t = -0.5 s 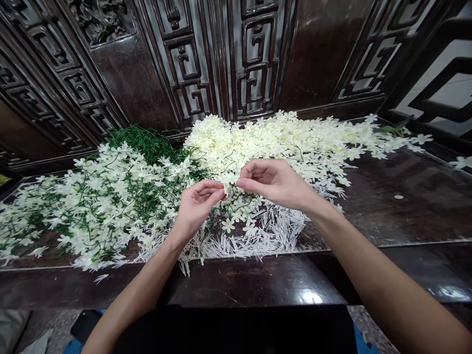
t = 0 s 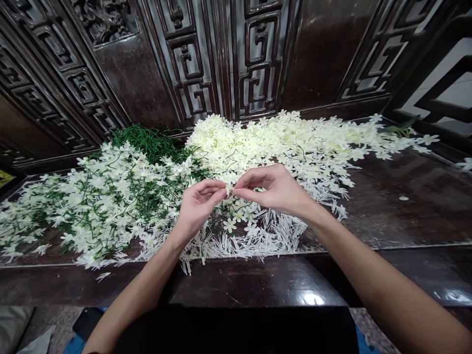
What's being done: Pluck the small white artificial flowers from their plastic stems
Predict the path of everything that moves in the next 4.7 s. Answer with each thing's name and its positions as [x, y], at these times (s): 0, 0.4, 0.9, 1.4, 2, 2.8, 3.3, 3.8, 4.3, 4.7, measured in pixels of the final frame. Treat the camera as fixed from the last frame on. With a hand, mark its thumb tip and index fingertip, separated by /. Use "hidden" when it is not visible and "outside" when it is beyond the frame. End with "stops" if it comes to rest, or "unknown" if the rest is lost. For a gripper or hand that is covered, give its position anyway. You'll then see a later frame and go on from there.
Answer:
left hand: [229, 192]/[229, 187] [229, 193]/[229, 187] [228, 192]/[231, 189] [230, 195]/[234, 191] [230, 195]/[233, 191] [221, 186]/[219, 182] [228, 192]/[229, 187] [228, 192]/[230, 187] [227, 191]/[229, 185] [230, 195]/[232, 188]

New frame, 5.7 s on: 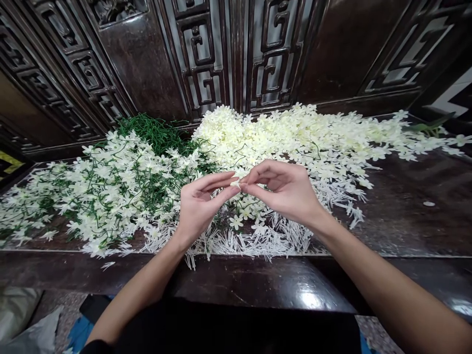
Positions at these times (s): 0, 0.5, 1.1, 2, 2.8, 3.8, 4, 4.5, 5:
small white artificial flower: [237, 183] [237, 186] [237, 181] [239, 183] [237, 185] [237, 184] [246, 183] [266, 160] [254, 172]
left hand: [240, 192]/[239, 174] [243, 195]/[239, 182] [235, 184]/[234, 178] [240, 190]/[240, 181] [234, 184]/[236, 180] [239, 191]/[236, 178] [246, 198]/[239, 181] [235, 189]/[237, 184] [225, 178]/[223, 173]
right hand: [242, 189]/[245, 187] [243, 191]/[244, 189] [246, 187]/[236, 190] [240, 188]/[237, 193] [240, 192]/[237, 191] [236, 194]/[232, 189] [244, 187]/[245, 186] [261, 160]/[265, 160] [253, 170]/[255, 172]

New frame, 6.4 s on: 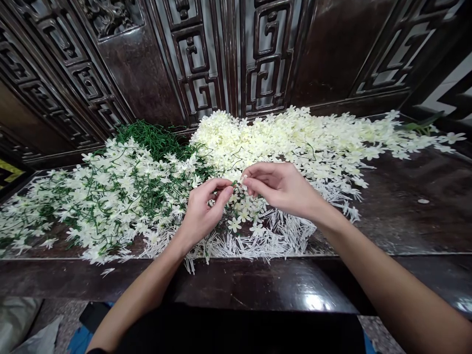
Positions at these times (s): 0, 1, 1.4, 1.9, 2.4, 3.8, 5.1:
small white artificial flower: [242, 182] [237, 186] [237, 190] [235, 191] [232, 180] hidden hidden
thin green plastic stem: [233, 184] [233, 188] [233, 192] [232, 195] [226, 185] hidden hidden
left hand: [233, 190]/[236, 189] [232, 191]/[239, 197] [233, 192]/[241, 200] [232, 193]/[241, 197] [224, 184]/[233, 193] [209, 176]/[200, 170] [235, 194]/[239, 193]
right hand: [242, 186]/[239, 187] [241, 190]/[237, 196] [243, 192]/[235, 197] [240, 194]/[234, 200] [241, 183]/[233, 171] [248, 218]/[239, 216] [272, 217]/[271, 215]

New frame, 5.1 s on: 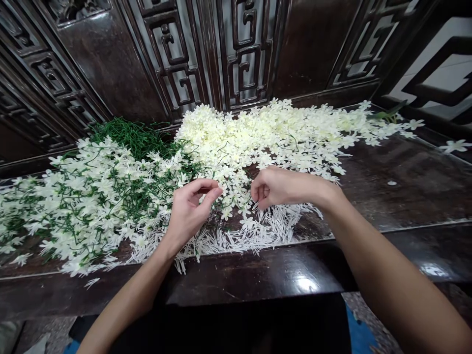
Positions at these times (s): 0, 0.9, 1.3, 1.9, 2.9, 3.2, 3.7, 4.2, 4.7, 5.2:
small white artificial flower: [224, 189] [227, 189] [226, 188] [225, 189] [227, 191] [218, 181] [225, 187] stops
left hand: [221, 190]/[224, 189] [225, 193]/[225, 188] [225, 192]/[224, 187] [225, 191]/[225, 187] [227, 191]/[227, 190] [216, 184]/[216, 180] [224, 190]/[225, 187] stops
right hand: [259, 210]/[259, 208] [239, 194]/[233, 195] [239, 192]/[234, 193] [229, 198]/[223, 199] [233, 192]/[230, 201] [242, 199]/[241, 204] [227, 195]/[226, 195] [228, 192]/[225, 196] [226, 190]/[222, 196] [222, 190]/[223, 193]

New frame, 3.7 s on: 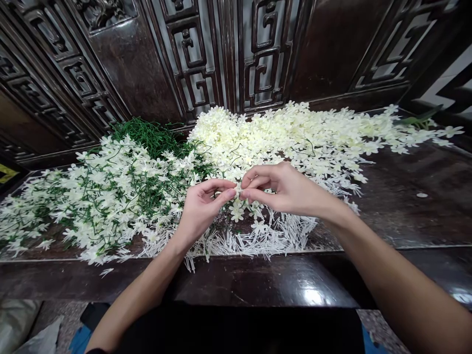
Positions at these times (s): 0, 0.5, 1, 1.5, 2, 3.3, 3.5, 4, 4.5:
small white artificial flower: [239, 189] [236, 188] [238, 187] [238, 186] [241, 181] [242, 177] [241, 180] [238, 182] [236, 187]
thin green plastic stem: hidden hidden hidden hidden [222, 175] [231, 179] [229, 180] [232, 183] [231, 189]
left hand: [238, 191]/[239, 188] [236, 190]/[235, 185] [239, 192]/[239, 186] [239, 192]/[238, 185] [216, 173]/[214, 176] [226, 186]/[233, 179] [223, 184]/[229, 181] [231, 189]/[235, 184] [231, 190]/[235, 193]
right hand: [242, 196]/[240, 196] [242, 193]/[239, 198] [240, 191]/[236, 197] [237, 192]/[237, 194] [240, 185]/[243, 189] [238, 180]/[241, 183] [241, 181]/[243, 183] [240, 186]/[239, 191] [239, 189]/[237, 196]

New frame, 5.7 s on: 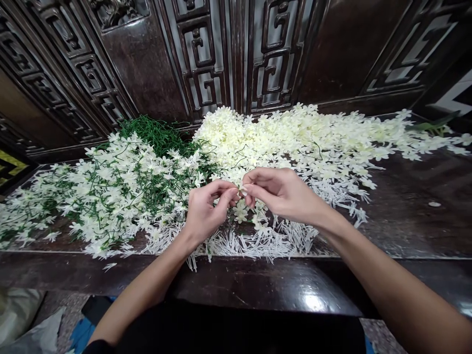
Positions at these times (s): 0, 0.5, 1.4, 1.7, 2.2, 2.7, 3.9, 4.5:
left hand: [236, 191]/[243, 192] [236, 190]/[241, 191] [233, 185]/[237, 187] [236, 188]/[241, 186] [201, 167]/[198, 160] [218, 177]/[216, 157] [243, 195]/[245, 191] [239, 191]/[236, 185]
right hand: [243, 192]/[241, 197] [244, 191]/[236, 196] [249, 197]/[242, 182] [248, 191]/[237, 194] [252, 171]/[250, 166] [241, 221]/[233, 210] [256, 221]/[265, 214] [263, 200]/[256, 200]

